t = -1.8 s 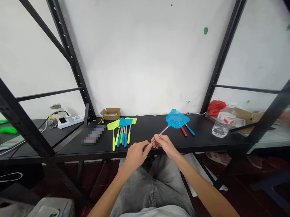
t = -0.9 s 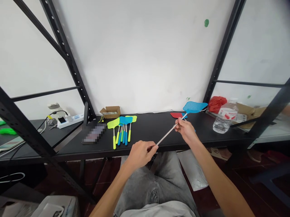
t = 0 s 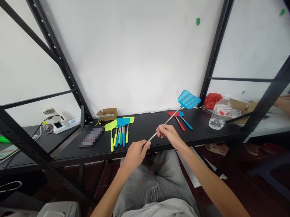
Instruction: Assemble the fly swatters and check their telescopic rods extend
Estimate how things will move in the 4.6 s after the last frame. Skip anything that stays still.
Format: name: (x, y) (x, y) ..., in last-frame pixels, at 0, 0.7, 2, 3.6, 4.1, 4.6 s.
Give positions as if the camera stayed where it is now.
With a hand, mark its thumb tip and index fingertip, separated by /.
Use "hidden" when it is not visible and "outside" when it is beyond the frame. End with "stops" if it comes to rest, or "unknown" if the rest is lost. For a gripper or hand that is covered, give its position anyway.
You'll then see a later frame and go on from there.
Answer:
blue telescopic fly swatter: (172, 116) (172, 122) (171, 119) (154, 128) (152, 131) (154, 128)
left hand: (150, 143)/(148, 151) (149, 144)/(145, 153) (147, 143)/(145, 152) (107, 151)/(108, 154) unknown
right hand: (158, 126)/(155, 132) (174, 115)/(171, 121) (159, 126)/(156, 131) (206, 107)/(199, 110) (212, 106)/(208, 116) (204, 108)/(204, 118)

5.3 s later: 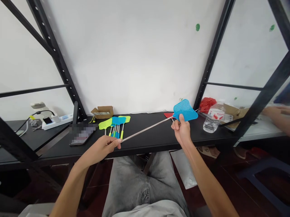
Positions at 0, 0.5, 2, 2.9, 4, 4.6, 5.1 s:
blue telescopic fly swatter: (152, 127) (161, 127) (161, 118) (165, 121) (166, 125) stops
lime green telescopic fly swatter: (123, 126) (123, 126) (123, 126) (123, 126) (150, 125) (150, 135) (147, 140)
left hand: (119, 142)/(116, 151) (121, 148)/(116, 156) (144, 139)/(143, 148) (129, 143)/(128, 141) (140, 141)/(143, 139) (147, 145)/(149, 145) (147, 142)/(147, 152)
right hand: (184, 114)/(184, 126) (199, 111)/(196, 117) (158, 125)/(152, 128) (171, 129)/(173, 123) (156, 127)/(152, 129) (153, 128)/(149, 131) (148, 135)/(148, 137)

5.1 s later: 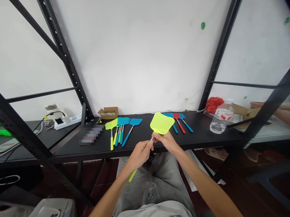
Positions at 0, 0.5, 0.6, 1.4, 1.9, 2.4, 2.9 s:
lime green telescopic fly swatter: (152, 139) (162, 134) (163, 133) (163, 127) (169, 131) (168, 128) (164, 124)
left hand: (153, 141)/(152, 152) (152, 146)/(146, 154) (152, 146)/(147, 154) (152, 143)/(149, 152) (155, 146)/(149, 156) (152, 145)/(148, 155) (153, 144)/(150, 152)
right hand: (154, 134)/(153, 136) (171, 121)/(171, 123) (173, 120)/(172, 123) (157, 128)/(154, 136) (180, 116)/(177, 122) (174, 118)/(169, 124) (154, 134)/(151, 140)

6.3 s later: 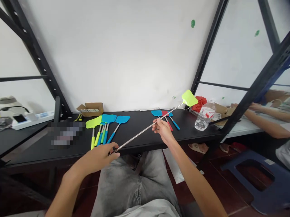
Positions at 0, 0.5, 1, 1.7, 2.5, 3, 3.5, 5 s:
lime green telescopic fly swatter: (150, 127) (144, 126) (124, 115) (114, 77) (109, 87) (86, 94) (61, 103) (86, 117)
left hand: (120, 152)/(119, 151) (112, 145)/(99, 153) (118, 138)/(111, 149) (136, 118)/(136, 124) (135, 126)/(132, 134) (134, 125)/(130, 133) (130, 128)/(129, 134) (131, 126)/(132, 132)
right hand: (158, 118)/(154, 122) (163, 116)/(160, 119) (153, 103)/(151, 108) (137, 86)/(137, 93) (142, 71)/(141, 78) (129, 92)/(129, 99) (117, 113)/(118, 120) (121, 124)/(121, 124)

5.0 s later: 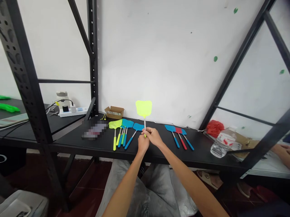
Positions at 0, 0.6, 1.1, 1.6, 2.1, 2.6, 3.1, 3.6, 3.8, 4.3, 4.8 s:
lime green telescopic fly swatter: (145, 119) (167, 130) (169, 129) (170, 133) stops
blue telescopic fly swatter: (134, 133) (134, 133) (137, 129) (153, 130) (153, 132) (157, 133) (150, 127) (152, 130) (155, 134) (158, 140) (163, 142)
left hand: (150, 134)/(150, 140) (153, 136)/(155, 138) (139, 135)/(137, 132) (150, 134)/(151, 137) (155, 132)/(154, 139) (156, 138)/(155, 146) (151, 132)/(153, 138) (152, 135)/(152, 144) (154, 139)/(154, 151) (155, 154)/(156, 168) (151, 174)/(145, 190)
right hand: (144, 130)/(143, 130) (167, 133)/(168, 133) (166, 131)/(165, 132) (154, 127)/(151, 129) (154, 125)/(153, 129) (163, 118)/(162, 120) (148, 126)/(146, 130) (152, 124)/(151, 128) (156, 122)/(155, 124) (162, 117)/(161, 119) (176, 112)/(175, 112)

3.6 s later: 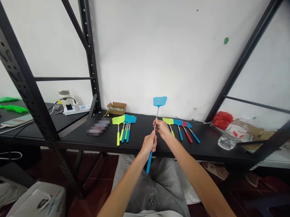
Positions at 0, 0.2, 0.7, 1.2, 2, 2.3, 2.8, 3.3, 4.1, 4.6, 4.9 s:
blue telescopic fly swatter: (155, 125) (159, 128) (162, 134) (168, 137) (149, 125) (145, 116) (146, 123) (149, 125) (148, 130) (149, 131) (151, 129)
left hand: (156, 130)/(156, 139) (158, 134)/(158, 146) (160, 150)/(161, 163) (155, 169)/(151, 185) (123, 134)/(122, 135) (139, 127)/(139, 126) (116, 122)/(117, 125) (109, 127)/(110, 125) (73, 129)/(78, 133) (80, 128)/(80, 134) (97, 125)/(98, 131)
right hand: (155, 119)/(154, 122) (160, 116)/(158, 119) (165, 111)/(164, 113) (180, 105)/(179, 106) (186, 110)/(184, 112) (181, 114)/(179, 114) (178, 120)/(176, 121) (190, 121)/(188, 123) (205, 124)/(201, 128) (209, 124)/(205, 130) (202, 122)/(197, 129)

